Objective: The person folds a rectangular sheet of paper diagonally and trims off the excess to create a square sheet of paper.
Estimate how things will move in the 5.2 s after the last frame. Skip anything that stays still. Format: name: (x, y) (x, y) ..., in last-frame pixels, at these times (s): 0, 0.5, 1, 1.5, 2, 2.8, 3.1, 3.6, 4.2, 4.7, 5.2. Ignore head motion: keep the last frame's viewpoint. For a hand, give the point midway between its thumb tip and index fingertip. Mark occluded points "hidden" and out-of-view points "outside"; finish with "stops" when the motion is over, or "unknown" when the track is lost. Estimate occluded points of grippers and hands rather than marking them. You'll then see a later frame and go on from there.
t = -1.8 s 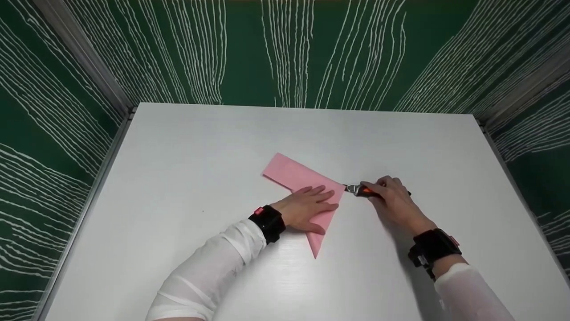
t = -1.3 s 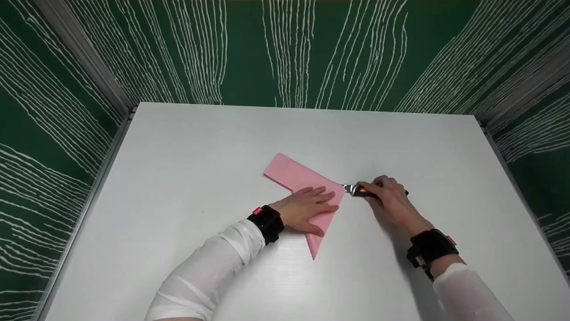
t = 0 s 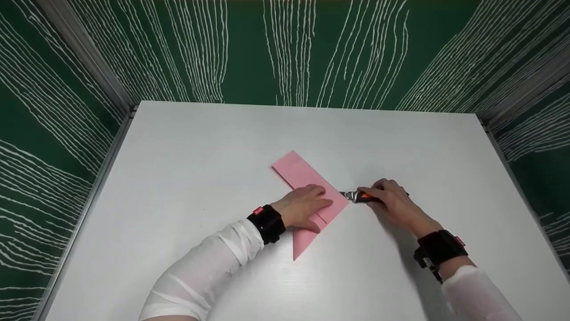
pink paper sheet with diagonal crease: (304, 235) (303, 235) (303, 236) (302, 237) (302, 236) (296, 225) (296, 226) (296, 226) (296, 226) (298, 234) (302, 236)
narrow pink paper strip: (310, 182) (310, 182) (310, 182) (319, 188) (318, 188) (321, 186) (321, 187) (321, 187) (321, 187) (325, 195) (326, 195)
silver and black utility knife: (371, 196) (367, 194) (365, 192) (370, 197) (365, 192) (365, 192) (361, 190) (360, 189) (358, 187) (365, 198) (362, 195)
right hand: (376, 195) (373, 193) (369, 192) (374, 196) (369, 191) (370, 191) (367, 188) (365, 187) (363, 185) (369, 194) (368, 193)

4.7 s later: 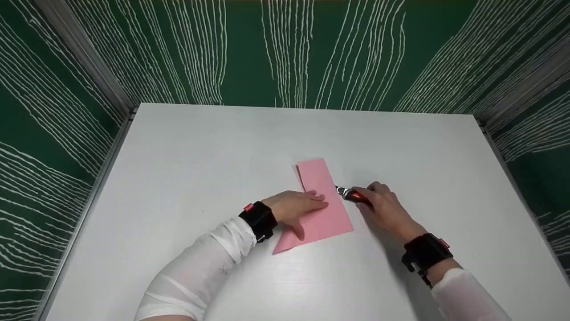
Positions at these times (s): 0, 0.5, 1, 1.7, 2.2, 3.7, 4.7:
pink paper sheet with diagonal crease: (297, 235) (301, 237) (306, 235) (309, 235) (309, 239) (308, 240) hidden
silver and black utility knife: (363, 199) (361, 196) (357, 194) (355, 192) (356, 194) (354, 192) (350, 185)
right hand: (368, 195) (366, 194) (363, 193) (362, 190) (361, 191) (361, 189) (356, 182)

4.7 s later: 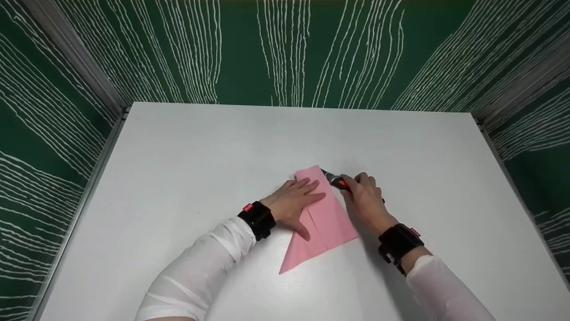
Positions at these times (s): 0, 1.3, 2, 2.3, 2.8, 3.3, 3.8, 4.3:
narrow pink paper strip: hidden (325, 205) (325, 205) (325, 205) (324, 201) (308, 181) (290, 165) (249, 153)
silver and black utility knife: (348, 185) (371, 172) (384, 175) (384, 177) (386, 177) (399, 178) (404, 177) (406, 178)
right hand: (354, 182) (383, 173) (391, 176) (393, 176) (394, 176) (409, 179) (418, 178) (421, 177)

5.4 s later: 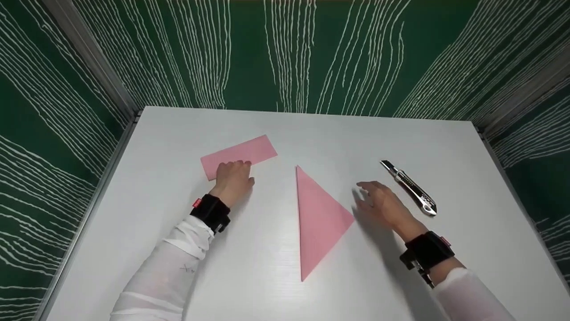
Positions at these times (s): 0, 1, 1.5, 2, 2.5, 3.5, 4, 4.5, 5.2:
pink paper sheet with diagonal crease: (319, 222) (318, 218) (318, 219) (318, 217) (315, 194) (322, 192) (317, 189) (317, 191) (315, 196)
left hand: (261, 174) (337, 234) (334, 228) (332, 220) (327, 202) (320, 194) (319, 199) (314, 200) (311, 201)
right hand: (370, 190) (357, 218) (357, 210) (359, 210) (355, 200) (361, 187) (347, 196) (336, 197) (333, 191)

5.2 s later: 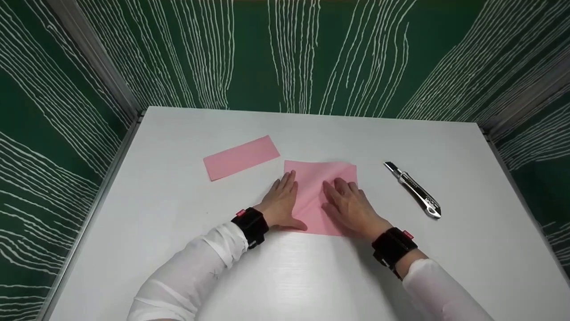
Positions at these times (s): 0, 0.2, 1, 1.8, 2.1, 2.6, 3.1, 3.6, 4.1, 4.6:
right hand: (336, 192) (334, 191) (348, 180) (351, 181) (343, 187) (342, 188) (341, 190) (342, 188) stops

